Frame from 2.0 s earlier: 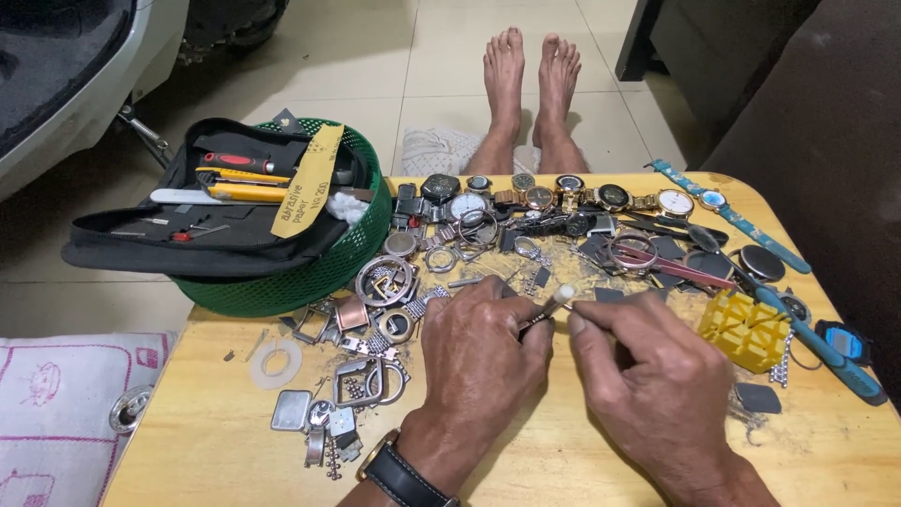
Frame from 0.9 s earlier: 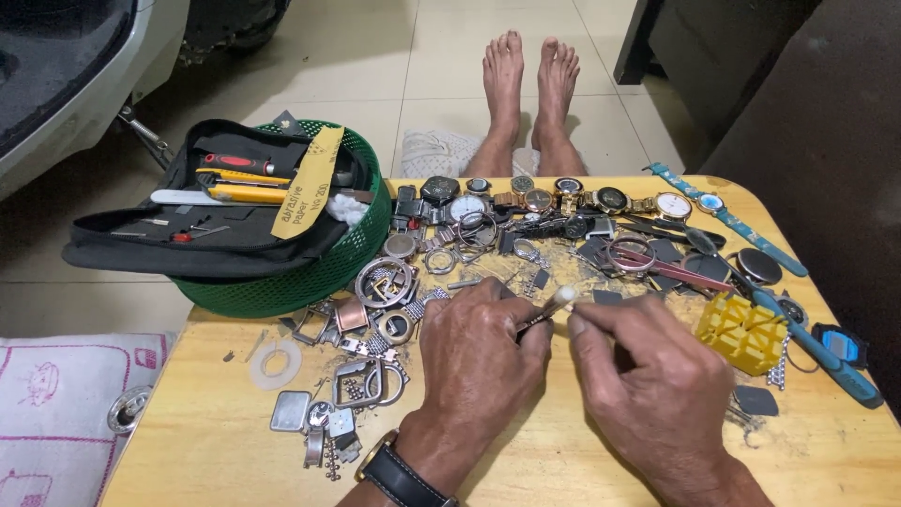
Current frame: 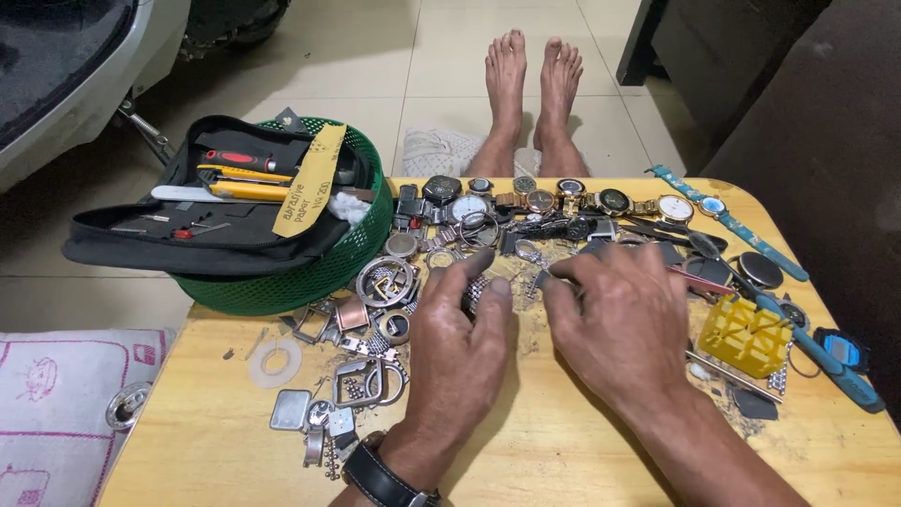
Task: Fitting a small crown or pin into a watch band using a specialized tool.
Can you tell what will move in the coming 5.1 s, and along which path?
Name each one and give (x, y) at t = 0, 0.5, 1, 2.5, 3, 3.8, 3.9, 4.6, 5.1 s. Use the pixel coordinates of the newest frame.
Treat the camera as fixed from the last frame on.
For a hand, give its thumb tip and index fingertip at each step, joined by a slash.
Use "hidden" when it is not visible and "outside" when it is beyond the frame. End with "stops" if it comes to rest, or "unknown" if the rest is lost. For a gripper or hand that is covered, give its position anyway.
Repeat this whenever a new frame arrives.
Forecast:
silver watch with metal link band: (476, 294) (490, 299) (531, 332) (537, 331) (540, 330) (535, 335) (535, 334) (516, 323) (518, 318)
left hand: (499, 288)/(488, 254) (477, 279)/(453, 236) (524, 314)/(516, 269) (529, 310)/(533, 320) (531, 311)/(535, 321) (528, 311)/(535, 323) (530, 313)/(535, 322) (501, 305)/(510, 308) (501, 299)/(507, 307)
right hand: (555, 283)/(559, 278) (543, 288)/(552, 292) (542, 317)/(535, 296) (551, 309)/(544, 285) (552, 301)/(538, 278) (550, 307)/(544, 291) (552, 311)/(542, 292) (532, 275)/(528, 270) (528, 279)/(533, 299)

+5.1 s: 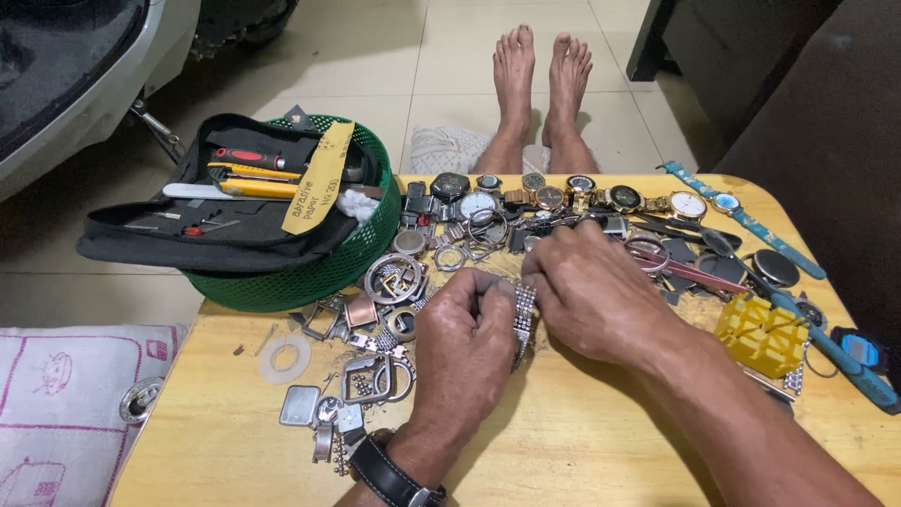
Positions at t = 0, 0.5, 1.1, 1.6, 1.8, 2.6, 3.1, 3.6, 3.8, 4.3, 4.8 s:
right hand: (534, 276)/(539, 296) (553, 299)/(538, 278) (551, 296)/(555, 268) (559, 300)/(572, 267) (557, 300)/(570, 268) (554, 302)/(569, 279) (548, 309)/(561, 281) (568, 315)/(568, 297) (565, 307)/(543, 269) (554, 306)/(560, 285) (545, 315)/(533, 310)

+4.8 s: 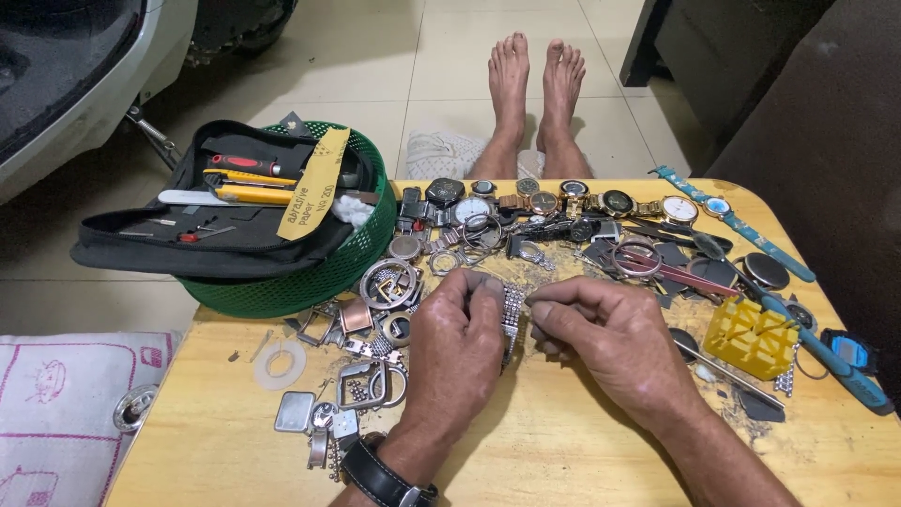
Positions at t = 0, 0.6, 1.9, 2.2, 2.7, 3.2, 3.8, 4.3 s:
silver watch with metal link band: (511, 314) (511, 315) (520, 326) (523, 318) (525, 307) (510, 292) (526, 323) (526, 323)
small watchmaker's hammer: (721, 370) (721, 370) (721, 370) (721, 370) (721, 370) (587, 301) (561, 293) (581, 290)
left hand: (496, 293)/(504, 299) (497, 293)/(507, 304) (514, 298)/(522, 315) (514, 293)/(524, 308) (552, 344)/(553, 297) (515, 300)/(515, 283) (532, 324)/(533, 327) (530, 323)/(530, 328)
right hand: (541, 319)/(529, 314) (541, 317)/(529, 313) (550, 321)/(537, 301) (558, 318)/(534, 286) (561, 304)/(548, 278) (606, 277)/(607, 278) (583, 315)/(581, 311) (601, 313)/(608, 308)

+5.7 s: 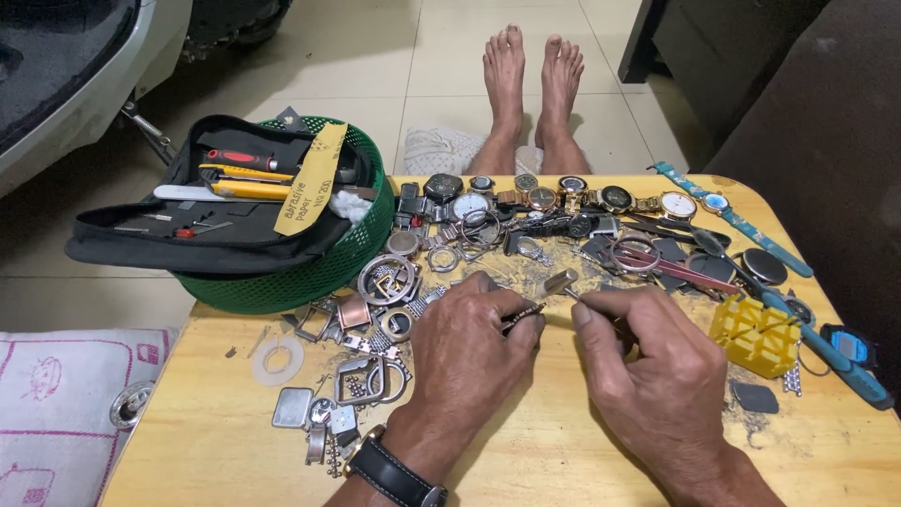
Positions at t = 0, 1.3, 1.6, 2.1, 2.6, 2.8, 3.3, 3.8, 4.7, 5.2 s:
silver watch with metal link band: (522, 315) (520, 317) (514, 305) (543, 324) (537, 312) (544, 286) (523, 285) (527, 328) (401, 269) (426, 269)
small watchmaker's hammer: (569, 292) (562, 299) (593, 275) (699, 384) stops
left hand: (525, 317)/(528, 319) (526, 319)/(525, 320) (531, 314)/(526, 271) (534, 304)/(541, 271) (539, 305)/(544, 290) (513, 279)/(533, 262) (500, 278)/(498, 266) (519, 281)/(521, 271) (378, 248)/(405, 257) (416, 256)/(426, 240)
right hand: (588, 317)/(590, 311) (580, 323)/(577, 320) (610, 298)/(612, 295) (572, 316)/(566, 274) (558, 296)/(567, 260) (582, 279)/(593, 247) (545, 304)/(553, 289) (536, 308)/(523, 304) (489, 314)/(489, 305) (507, 305)/(514, 285)

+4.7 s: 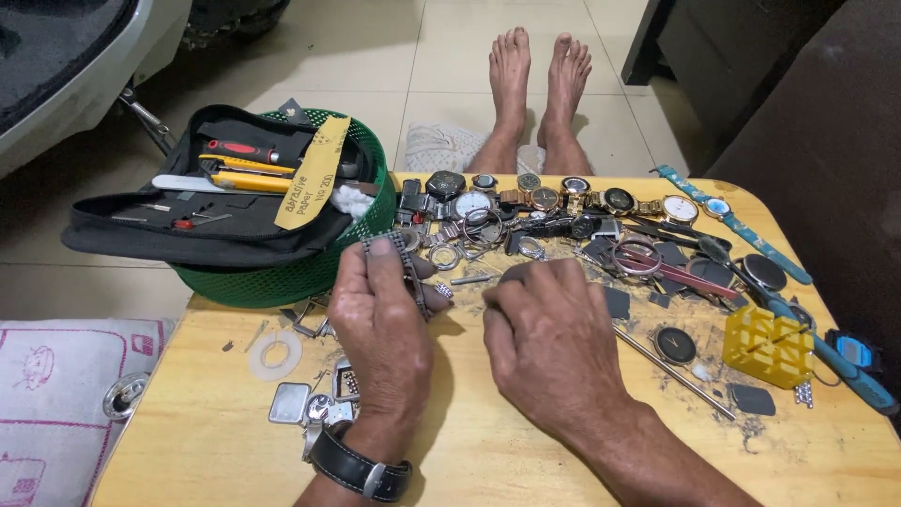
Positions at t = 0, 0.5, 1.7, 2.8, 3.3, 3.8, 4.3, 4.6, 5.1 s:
silver watch with metal link band: (405, 268) (430, 268) (447, 266) (453, 255) stops
reddish-pink tweezers: (684, 277) (684, 277) (708, 292) (695, 298) stops
left hand: (383, 245)/(410, 256) (420, 254)/(431, 238) (444, 259)/(455, 255) (462, 266)/(471, 266) (465, 267)/(473, 278) (467, 267)/(474, 278) (468, 269)/(476, 278) (457, 263)/(475, 271) (460, 264)/(476, 271)
right hand: (493, 314)/(492, 306) (510, 306)/(517, 286) (542, 289)/(566, 283) (488, 297)/(496, 258) (516, 314)/(521, 300) (524, 295)/(517, 258) (555, 239)/(556, 243) (525, 271)/(529, 266) (538, 263)/(535, 270)

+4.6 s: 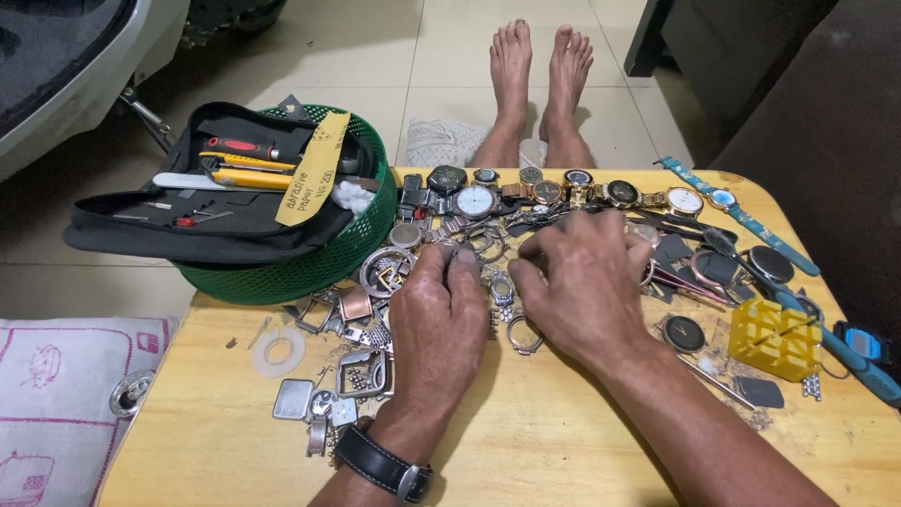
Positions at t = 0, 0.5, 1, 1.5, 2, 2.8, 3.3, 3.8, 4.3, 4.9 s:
silver watch with metal link band: (453, 252) (453, 253) (451, 254) (456, 254) (459, 258) (458, 266) stops
small watchmaker's hammer: (697, 370) (697, 370) (697, 370) (582, 298) (572, 302) stops
reddish-pink tweezers: (690, 286) (690, 286) (690, 286) (690, 286) (631, 276) hidden hidden hidden (613, 284) (710, 293)
round silver watch case ring: (524, 332) (524, 332) (524, 332) (524, 332) (524, 332) (524, 332) (524, 332) (524, 332) (526, 314) hidden
left hand: (458, 258)/(476, 266) (461, 259)/(477, 266) (458, 260)/(477, 263) (476, 264)/(483, 269) (477, 264)/(486, 271) (478, 266)/(485, 251) (477, 269)/(477, 246) (551, 340)/(526, 325) (532, 328)/(530, 308) (530, 294)/(532, 281)
right hand: (527, 266)/(531, 261) (540, 258)/(537, 265) (549, 265)/(539, 244) (581, 320)/(588, 277) (614, 301)/(632, 302) (573, 299)/(603, 265) (555, 330)/(568, 324) (605, 317)/(609, 314) (610, 315)/(623, 304) (574, 268)/(580, 265)

